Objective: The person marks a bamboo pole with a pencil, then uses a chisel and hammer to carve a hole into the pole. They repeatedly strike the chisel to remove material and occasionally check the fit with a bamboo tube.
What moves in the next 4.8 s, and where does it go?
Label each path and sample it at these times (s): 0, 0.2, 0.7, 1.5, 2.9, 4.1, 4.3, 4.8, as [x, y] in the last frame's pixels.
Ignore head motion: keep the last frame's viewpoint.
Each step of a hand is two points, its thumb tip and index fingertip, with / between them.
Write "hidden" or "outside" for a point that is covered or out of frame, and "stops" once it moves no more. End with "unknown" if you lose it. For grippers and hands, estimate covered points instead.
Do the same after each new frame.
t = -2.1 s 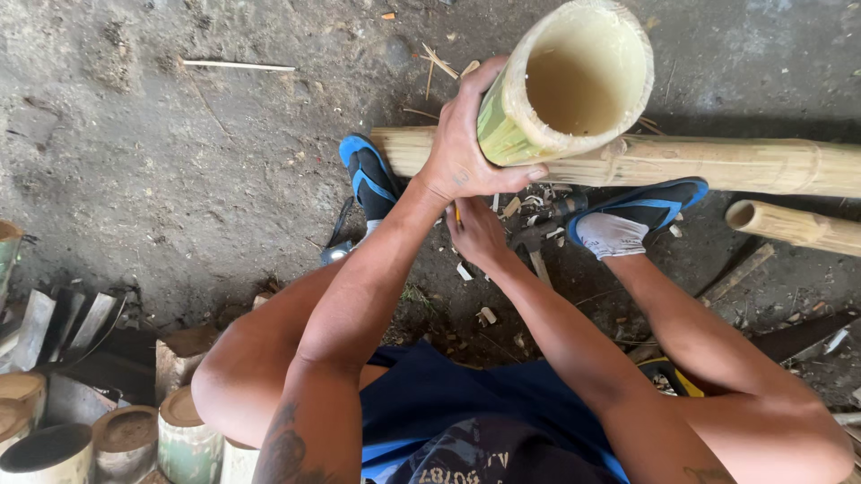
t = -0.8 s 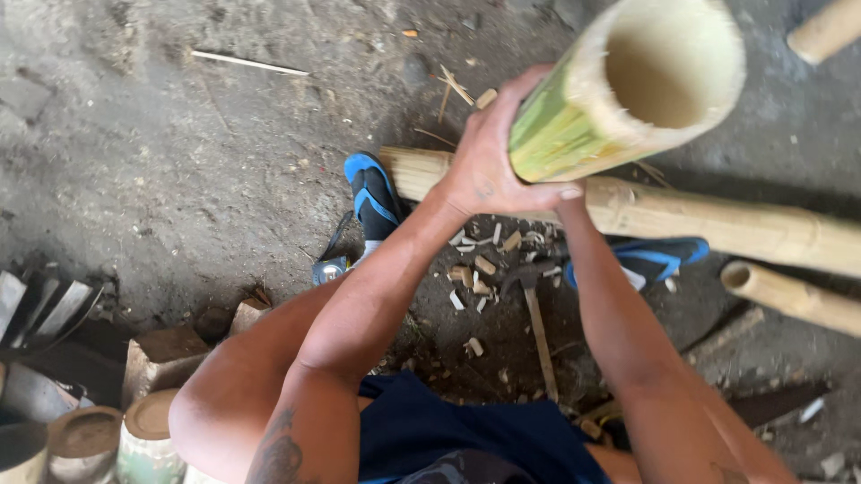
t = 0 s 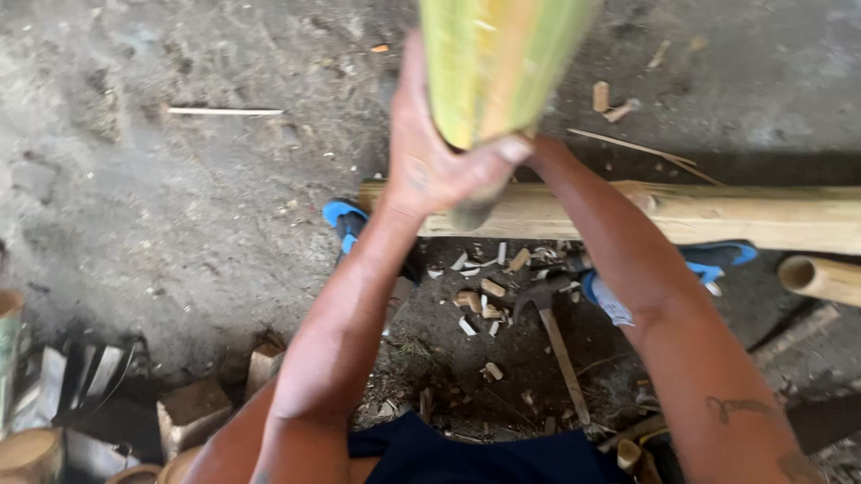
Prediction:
short green bamboo tube: [491, 87] [485, 72] [490, 75] [494, 56] stops
long bamboo pole: [713, 216] [713, 216] [713, 216] [713, 216] [755, 265] [758, 263] [760, 269] [750, 255]
yellow pencil: hidden hidden [527, 184] [562, 232] [564, 294] [566, 300] stops
left hand: [522, 147]/[458, 19] [511, 90]/outside [509, 51]/outside [391, 149]/[361, 148] [416, 205]/[425, 203] [418, 207]/[424, 211] [419, 210]/[425, 219] [423, 212]/[415, 206]
right hand: [459, 126]/[455, 127] [486, 141]/[485, 142] [515, 170]/[517, 179] [553, 238]/[555, 230] [555, 275]/[539, 277] [554, 283]/[541, 287] [555, 287]/[541, 291] [551, 290]/[544, 293]

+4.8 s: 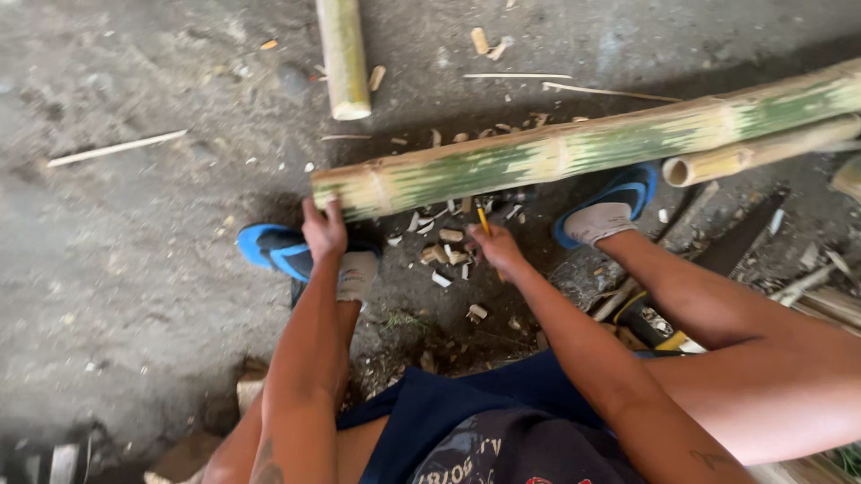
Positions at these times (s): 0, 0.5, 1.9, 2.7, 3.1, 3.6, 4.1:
long bamboo pole: [612, 142] [588, 102] [619, 106] stops
yellow pencil: [486, 229] [467, 256] hidden hidden hidden [466, 315] [466, 315]
chisel with wooden handle: hidden hidden outside outside outside outside [431, 177]
left hand: [331, 198]/[323, 197] [326, 198]/[317, 215] outside [831, 292]/[832, 273] [820, 266]/[817, 248] [793, 247]/outside [434, 90]/[409, 53]
right hand: [473, 228]/[469, 235] [461, 264]/[464, 266] outside [607, 308]/[611, 302] [639, 330]/[637, 319] [815, 265]/[813, 244] [539, 158]/[544, 149]

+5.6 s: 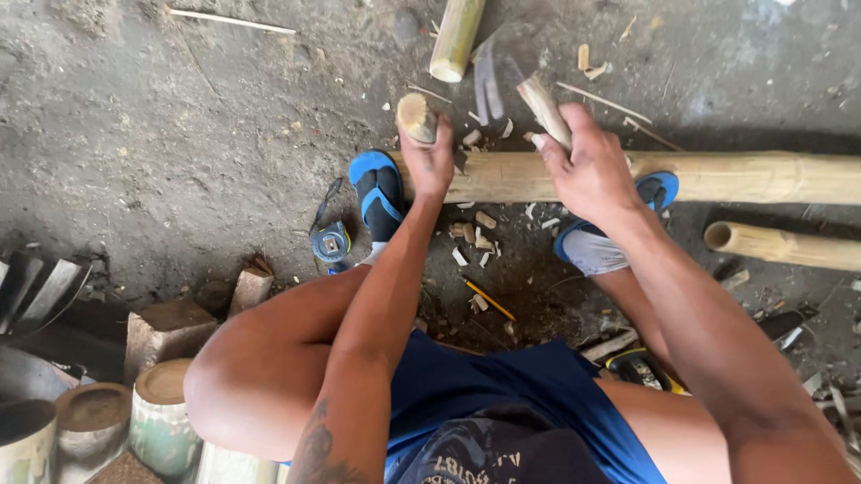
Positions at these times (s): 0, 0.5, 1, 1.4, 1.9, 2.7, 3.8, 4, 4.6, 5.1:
claw hammer with wooden handle: [545, 110] [458, 123] [455, 133] [392, 84] [390, 76] [585, 191] [398, 27] [385, 95] [442, 141] [535, 186]
chisel with wooden handle: [425, 132] [395, 147] [377, 164] [378, 153] [391, 155] [427, 164] [387, 161] [384, 150] [399, 161] [407, 139]
left hand: [444, 111]/[425, 97] [440, 121]/[424, 110] [431, 132]/[416, 120] [435, 131]/[424, 119] [440, 136]/[426, 122] [568, 239]/[570, 224] [417, 137]/[407, 134] [420, 136]/[416, 130] [434, 141]/[425, 130] [408, 120]/[409, 121]
right hand: [537, 134]/[550, 110] [485, 141]/[473, 107] [456, 145]/[438, 112] [368, 111]/[368, 89] [381, 103]/[375, 76] [607, 210]/[620, 199] [415, 100]/[395, 52] [359, 131]/[358, 95] [444, 154]/[444, 142] [529, 195]/[534, 188]

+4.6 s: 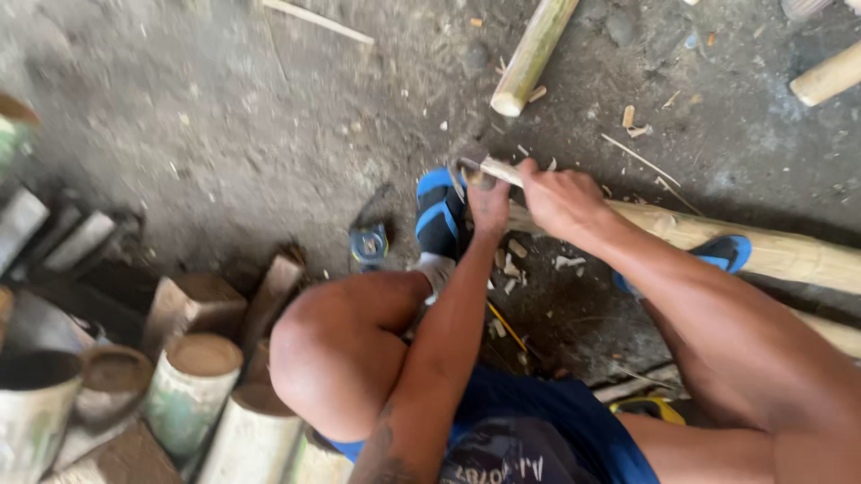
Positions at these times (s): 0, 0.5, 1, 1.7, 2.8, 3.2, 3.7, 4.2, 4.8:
claw hammer with wooden handle: [509, 173] [588, 226] [575, 203] [651, 270] [773, 276] [751, 260] [767, 280] [732, 271] [635, 266]
chisel with wooden handle: [484, 181] [500, 163] [529, 132] [633, 119] [670, 203] [665, 203] [662, 203] [654, 205] [640, 221]
left hand: [508, 171]/[501, 160] [489, 148]/[490, 149] [521, 123]/[521, 134] [623, 132]/[597, 101] [637, 222]/[655, 185] [630, 226]/[642, 191] [627, 225]/[635, 200] [623, 228]/[631, 197] [591, 245]/[613, 223]
right hand: [538, 181]/[538, 171] [585, 236]/[589, 230] [569, 204]/[579, 199] [633, 273]/[636, 274] [778, 276]/[769, 274] [733, 274]/[740, 264] [780, 285]/[772, 284] [743, 270]/[740, 261] [630, 272]/[632, 268]

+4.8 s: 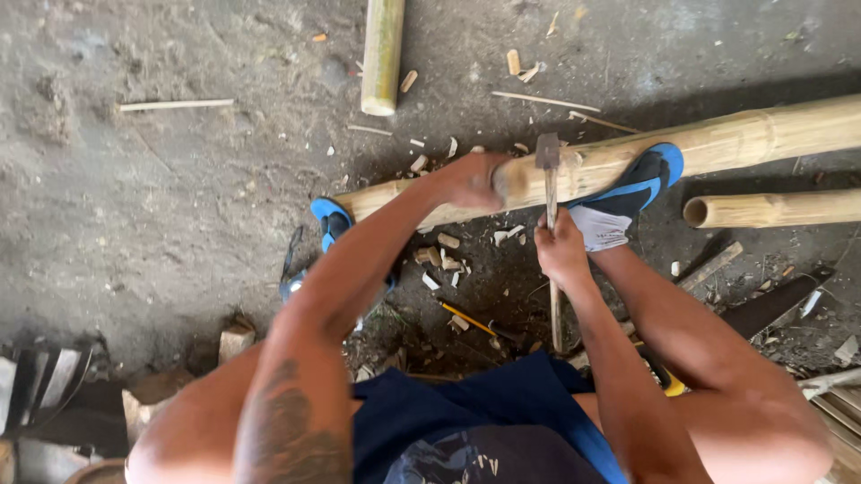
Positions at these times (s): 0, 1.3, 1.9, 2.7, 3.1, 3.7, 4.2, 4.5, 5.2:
claw hammer with wooden handle: [552, 215] [541, 216] [443, 82] [333, 154] [350, 160] [359, 154] [374, 155] [475, 173] [542, 209]
chisel with wooden handle: [503, 183] [364, 146] [373, 150] [362, 157] [372, 159] [377, 158] [375, 163] [373, 154] [476, 89]
left hand: [489, 213]/[508, 180] [369, 125]/[361, 118] [393, 138]/[387, 134] [384, 144]/[371, 134] [394, 143]/[386, 133] [396, 146]/[388, 138] [392, 148]/[382, 134] [387, 141]/[387, 136] [506, 78]/[482, 54]
right hand: [548, 223]/[550, 218] [526, 236]/[531, 235] [467, 131]/[455, 95] [370, 166]/[360, 141] [379, 163]/[378, 145] [393, 164]/[388, 147] [413, 163]/[410, 147] [479, 197]/[482, 182] [534, 228]/[536, 223]

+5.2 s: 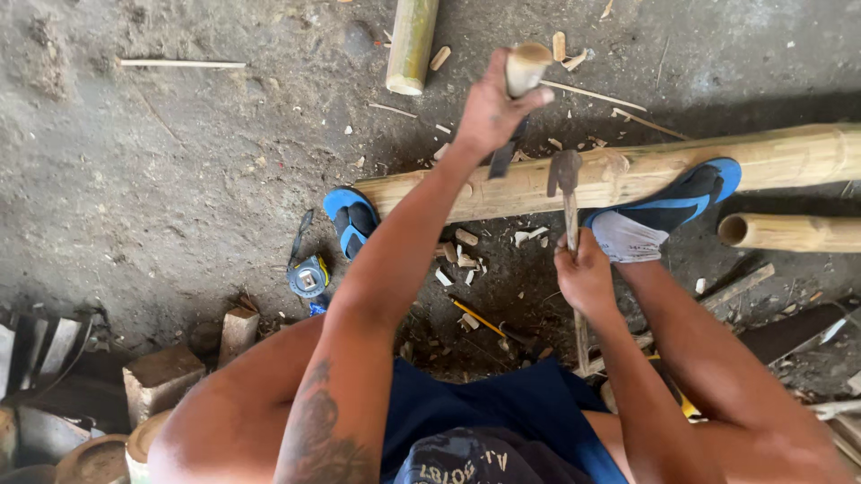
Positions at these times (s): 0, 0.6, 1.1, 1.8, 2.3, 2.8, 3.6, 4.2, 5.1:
claw hammer with wooden handle: [572, 229] [598, 232] [671, 183] [594, 199] [584, 200] [584, 206] outside [572, 205] [613, 251]
chisel with wooden handle: [515, 101] [505, 113] [522, 122] [558, 140] [552, 145] [553, 147] [543, 152] [545, 149] [523, 136]
left hand: [550, 92]/[526, 64] [542, 108]/[519, 81] [557, 137]/[550, 105] [571, 174]/[571, 135] [560, 180]/[574, 136] [558, 186]/[574, 147] [546, 177]/[550, 140] [546, 183]/[558, 147] [556, 149]/[543, 104]
right hand: [562, 248]/[565, 242] [584, 252]/[588, 249] [638, 209]/[647, 205] [592, 210]/[596, 205] [589, 210]/[598, 202] [595, 224]/[603, 217] [834, 200]/[817, 198] [567, 217]/[574, 208] [589, 268]/[597, 264]

